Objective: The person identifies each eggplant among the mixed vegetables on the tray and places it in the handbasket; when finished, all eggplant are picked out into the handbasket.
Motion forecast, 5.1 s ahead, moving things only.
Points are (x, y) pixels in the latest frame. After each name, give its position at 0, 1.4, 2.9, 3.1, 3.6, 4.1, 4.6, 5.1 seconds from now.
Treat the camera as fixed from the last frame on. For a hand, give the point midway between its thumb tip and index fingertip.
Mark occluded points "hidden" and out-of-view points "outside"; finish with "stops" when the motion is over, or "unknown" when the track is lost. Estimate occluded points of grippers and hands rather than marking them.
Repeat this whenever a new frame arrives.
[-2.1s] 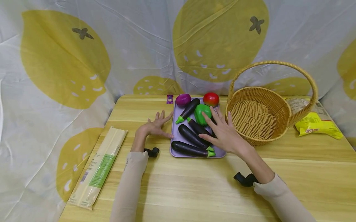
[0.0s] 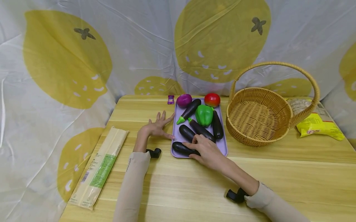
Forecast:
dark purple eggplant: (191, 150) (254, 98) (258, 105) (258, 105) (258, 105) (258, 106) (257, 111) (257, 111)
right hand: (182, 151) (248, 95) (253, 102) (254, 102) (253, 102) (253, 100) (241, 95) (209, 117)

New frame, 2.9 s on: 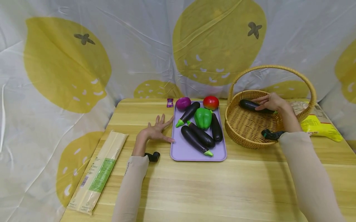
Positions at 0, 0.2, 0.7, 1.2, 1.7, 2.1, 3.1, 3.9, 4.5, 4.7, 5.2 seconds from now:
dark purple eggplant: (256, 107) (256, 107) (256, 108) (255, 108) (254, 115) stops
dark purple eggplant: (195, 141) (195, 141) (195, 141) (195, 141) (195, 141) (195, 141) (195, 141) (190, 139) (189, 140) stops
right hand: (252, 104) (252, 104) (251, 104) (251, 102) (239, 98) (208, 120) (183, 134) (180, 134) (179, 136) (178, 137) (177, 134)

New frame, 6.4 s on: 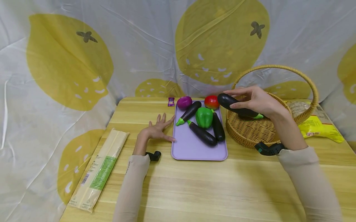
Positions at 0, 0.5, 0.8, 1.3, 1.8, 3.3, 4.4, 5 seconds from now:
dark purple eggplant: (237, 107) (256, 105) (258, 105) (257, 104) (256, 105) (254, 110) stops
right hand: (224, 99) (242, 99) (244, 99) (246, 100) (243, 102) (241, 97) (199, 135) (197, 136)

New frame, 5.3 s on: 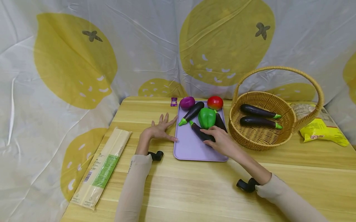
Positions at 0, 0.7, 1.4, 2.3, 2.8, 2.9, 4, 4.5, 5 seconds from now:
dark purple eggplant: (204, 134) (201, 139) (224, 122) (259, 121) (260, 127) (260, 127) (257, 125) stops
right hand: (199, 136) (198, 141) (223, 123) (258, 119) (258, 126) (257, 126) (256, 123) (255, 125) (248, 117)

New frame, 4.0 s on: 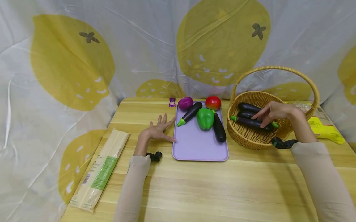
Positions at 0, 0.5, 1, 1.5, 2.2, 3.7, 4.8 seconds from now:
dark purple eggplant: (219, 128) (219, 128) (219, 128) (219, 128) (219, 128) (218, 129) (229, 123)
right hand: (254, 123) (253, 124) (246, 116) (226, 121) (211, 136) (215, 134) (228, 128)

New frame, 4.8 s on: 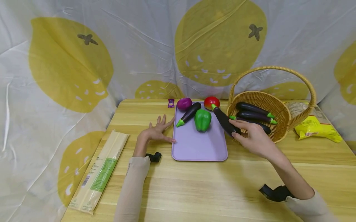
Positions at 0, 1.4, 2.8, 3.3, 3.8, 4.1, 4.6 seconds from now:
dark purple eggplant: (227, 123) (256, 113) (258, 108) (258, 109) (259, 106) (260, 109) (255, 114)
right hand: (227, 127) (264, 109) (258, 105) (259, 106) (261, 103) (261, 107) (254, 111)

